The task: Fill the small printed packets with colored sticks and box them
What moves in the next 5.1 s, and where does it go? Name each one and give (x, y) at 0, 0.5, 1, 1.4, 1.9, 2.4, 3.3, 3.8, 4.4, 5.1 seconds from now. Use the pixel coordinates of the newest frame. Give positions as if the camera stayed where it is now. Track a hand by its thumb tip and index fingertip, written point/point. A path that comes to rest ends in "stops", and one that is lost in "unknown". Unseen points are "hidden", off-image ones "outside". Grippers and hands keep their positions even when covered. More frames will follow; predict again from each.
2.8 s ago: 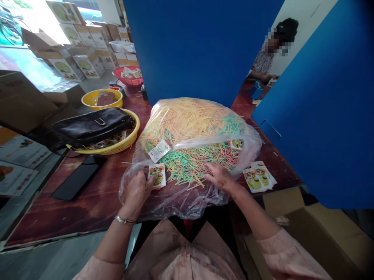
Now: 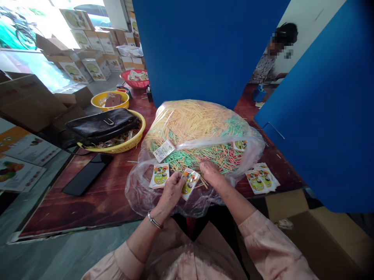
small printed packet: (189, 183) (192, 186) (193, 186) (194, 182) (197, 185) (197, 186) (199, 184) (193, 181) (188, 184) (198, 184)
bunch of colored sticks: hidden hidden (208, 164) (211, 163) (215, 158) (215, 158) (203, 167) hidden hidden hidden
left hand: (187, 178)/(184, 182) (191, 180)/(186, 184) (190, 181)/(186, 185) (196, 179)/(194, 180) (195, 180)/(194, 184) (196, 181)/(194, 188) (199, 180)/(197, 180) (190, 177)/(190, 179) (186, 178)/(185, 183) (195, 179)/(193, 183)
right hand: (199, 170)/(201, 168) (204, 173)/(202, 170) (208, 165)/(204, 164) (211, 160)/(209, 160) (212, 158)/(210, 159) (213, 157)/(211, 156) (207, 162)/(202, 157) (213, 165)/(208, 160) (209, 161)/(206, 161) (208, 162)/(212, 149)

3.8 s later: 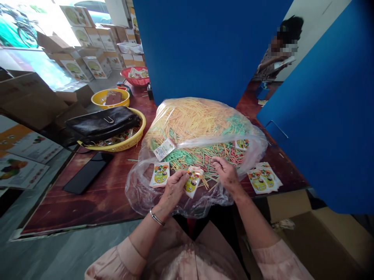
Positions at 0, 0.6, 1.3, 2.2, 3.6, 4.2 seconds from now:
small printed packet: (193, 181) (188, 184) (198, 184) (255, 179) stops
small printed packet: (161, 174) (161, 174) (161, 174) (161, 174) (161, 174) (172, 179)
left hand: (190, 176)/(190, 179) (186, 178)/(185, 182) (194, 179)/(193, 183) (190, 180)/(188, 179) (153, 171)/(155, 172) (172, 177)/(167, 176)
right hand: (213, 165)/(208, 159) (210, 160)/(206, 161) (208, 161)/(213, 149) (255, 175)/(251, 167) (199, 164)/(197, 162) (197, 169)/(197, 167)

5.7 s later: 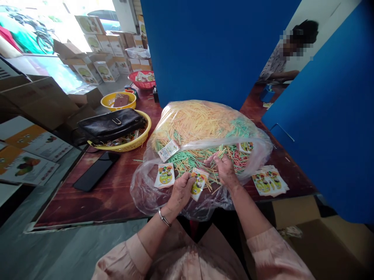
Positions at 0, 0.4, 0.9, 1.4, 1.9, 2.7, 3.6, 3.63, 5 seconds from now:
small printed packet: (198, 184) (199, 184) (199, 185) (201, 180) (201, 180) (266, 185) stops
bunch of colored sticks: (218, 156) (220, 154) (210, 160) (205, 164) hidden hidden hidden hidden hidden
left hand: (195, 179)/(193, 183) (197, 179)/(195, 183) (196, 179)/(197, 182) (199, 178)/(198, 178) (199, 176)/(197, 176) (171, 176)/(172, 175) (165, 173)/(161, 172) (165, 173)/(161, 172) (157, 171)/(158, 170)
right hand: (214, 157)/(215, 157) (217, 155)/(218, 154) (207, 161)/(206, 162) (208, 161)/(201, 158) (206, 166)/(200, 164) (268, 173)/(263, 171) (222, 165)/(221, 166) (220, 165)/(220, 165) (228, 169)/(218, 166)

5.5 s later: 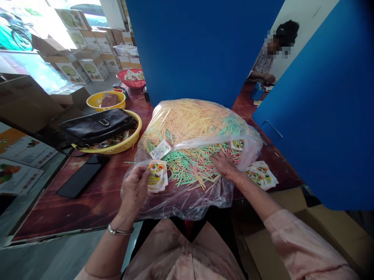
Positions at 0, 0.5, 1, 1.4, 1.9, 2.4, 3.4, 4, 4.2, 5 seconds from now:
small printed packet: (155, 174) (179, 181) (189, 183) (188, 183) (196, 188) (198, 187) (196, 185) (194, 178) (194, 179) (253, 177)
bunch of colored sticks: hidden hidden (208, 160) (208, 162) (213, 157) (214, 155) (208, 162) (199, 165) hidden hidden
left hand: (152, 171)/(150, 171) (178, 175)/(175, 177) (187, 177)/(185, 181) (187, 176)/(186, 179) (192, 181)/(190, 188) (194, 179)/(191, 187) (191, 176)/(192, 182) (192, 172)/(193, 173) (192, 171)/(192, 172) (212, 191)/(216, 194)
right hand: (215, 163)/(211, 161) (211, 165)/(209, 163) (209, 162)/(207, 163) (206, 160)/(204, 161) (210, 157)/(209, 157) (214, 153)/(213, 153) (208, 161)/(206, 160) (202, 166)/(201, 155) (200, 171)/(197, 161) (257, 173)/(257, 167)

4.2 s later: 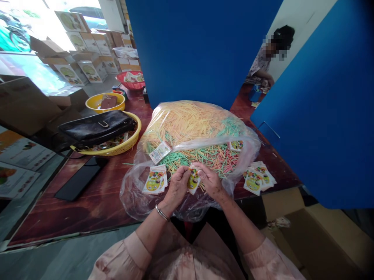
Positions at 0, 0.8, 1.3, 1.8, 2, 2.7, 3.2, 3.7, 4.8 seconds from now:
small printed packet: (194, 180) (252, 178) (256, 180) stops
small printed packet: (154, 181) (154, 181) (154, 181) (154, 181) (154, 181) (156, 177) (177, 177) (182, 182) (202, 188)
left hand: (191, 172)/(192, 173) (211, 192)/(216, 195) (198, 178)/(203, 180) (155, 178)/(148, 179) (158, 175)/(152, 175) (153, 172)/(151, 172) (175, 174)/(175, 177) (179, 178)/(178, 181) (199, 183)/(199, 188)
right hand: (199, 172)/(196, 162) (256, 174)/(256, 168) (223, 168)/(216, 161) (216, 168)/(213, 166) (215, 167)/(213, 166) (217, 164)/(214, 162) (218, 162)/(214, 161) (206, 168)/(204, 169) (215, 160)/(213, 160)

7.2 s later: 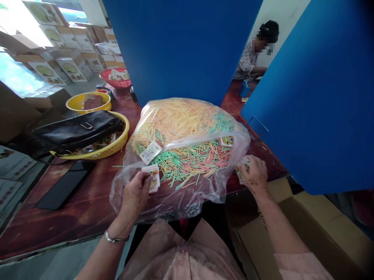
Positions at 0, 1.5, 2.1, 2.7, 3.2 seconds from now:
small printed packet: (151, 179) (162, 174) (189, 184) stops
bunch of colored sticks: hidden hidden (207, 152) (194, 160) (193, 162)
left hand: (153, 178)/(152, 178) (160, 170)/(159, 170) (188, 179)/(188, 183) (189, 179)/(187, 181) (186, 176)/(185, 178)
right hand: (240, 164)/(241, 158) (211, 160)/(208, 161) (205, 152)/(205, 152) (193, 160)/(191, 161) (192, 163)/(190, 156)

